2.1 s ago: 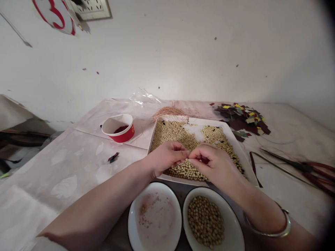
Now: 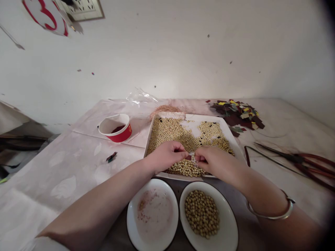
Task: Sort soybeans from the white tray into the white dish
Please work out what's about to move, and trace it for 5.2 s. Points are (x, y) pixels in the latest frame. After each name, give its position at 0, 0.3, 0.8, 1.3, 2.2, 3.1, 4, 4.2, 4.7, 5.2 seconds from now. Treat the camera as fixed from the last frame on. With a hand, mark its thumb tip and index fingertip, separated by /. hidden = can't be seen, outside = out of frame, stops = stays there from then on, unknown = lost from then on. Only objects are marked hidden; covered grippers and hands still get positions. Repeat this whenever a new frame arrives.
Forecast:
right hand: (200, 162)/(199, 166) (201, 165)/(201, 169) (196, 163)/(196, 166) (197, 163)/(198, 168) (200, 160)/(200, 163) (191, 155)/(191, 160) (198, 158)/(198, 160) (196, 161)/(195, 164) (197, 166)/(197, 170) (207, 156)/(205, 156)

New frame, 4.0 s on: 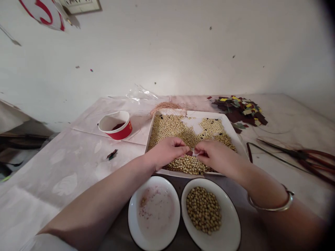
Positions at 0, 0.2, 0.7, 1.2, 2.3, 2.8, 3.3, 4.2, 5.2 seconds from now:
right hand: (200, 155)/(199, 157) (197, 158)/(196, 161) (198, 163)/(199, 167) (208, 153)/(207, 153) (189, 156)/(192, 159) (191, 156)/(197, 160) (202, 161)/(205, 167) (202, 157)/(204, 161) (206, 177)/(204, 180)

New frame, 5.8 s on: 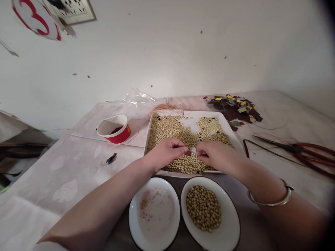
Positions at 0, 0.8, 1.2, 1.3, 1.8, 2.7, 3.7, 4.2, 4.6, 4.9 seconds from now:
right hand: (202, 156)/(202, 160) (191, 152)/(193, 158) (199, 177)/(199, 181) (200, 172)/(198, 176) (199, 156)/(199, 160) (191, 154)/(192, 159) (200, 178)/(199, 181) (200, 158)/(199, 160) (198, 156)/(199, 159) (191, 155)/(192, 158)

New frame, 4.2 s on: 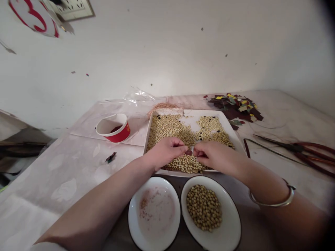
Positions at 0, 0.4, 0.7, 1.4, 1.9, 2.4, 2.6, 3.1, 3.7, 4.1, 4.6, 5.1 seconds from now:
right hand: (200, 157)/(199, 159) (198, 155)/(199, 159) (191, 154)/(191, 157) (190, 152)/(192, 155) (196, 161)/(197, 164) (202, 158)/(201, 160) (201, 160)/(201, 164) (197, 159)/(196, 161) (192, 152)/(194, 156) (190, 151)/(191, 155) (190, 152)/(191, 154) (201, 161)/(200, 165)

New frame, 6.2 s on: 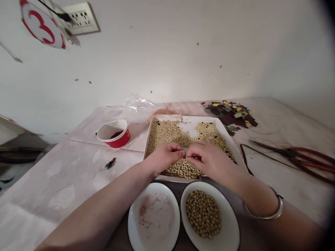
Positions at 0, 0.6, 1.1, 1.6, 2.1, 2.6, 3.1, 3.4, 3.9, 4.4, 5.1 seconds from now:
right hand: (191, 156)/(193, 162) (190, 155)/(190, 161) (199, 174)/(198, 177) (207, 148)/(204, 142) (205, 147)/(204, 148) (203, 143)/(206, 132) (202, 144)/(199, 137) (206, 143)/(204, 145) (198, 151)/(195, 152) (198, 147)/(195, 146) (198, 150)/(197, 152)

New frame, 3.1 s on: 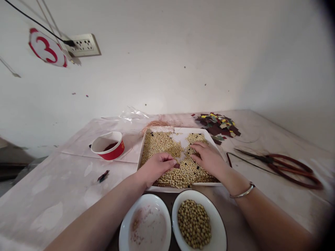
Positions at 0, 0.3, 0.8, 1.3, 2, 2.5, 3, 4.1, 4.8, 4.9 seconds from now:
right hand: (193, 154)/(190, 148) (197, 153)/(195, 155) (189, 161)/(187, 162) (189, 157)/(186, 156) (190, 160)/(188, 161) (190, 159)/(188, 157) (189, 160)/(187, 157) (188, 154)/(188, 148) (179, 163)/(179, 167) (178, 165)/(178, 170)

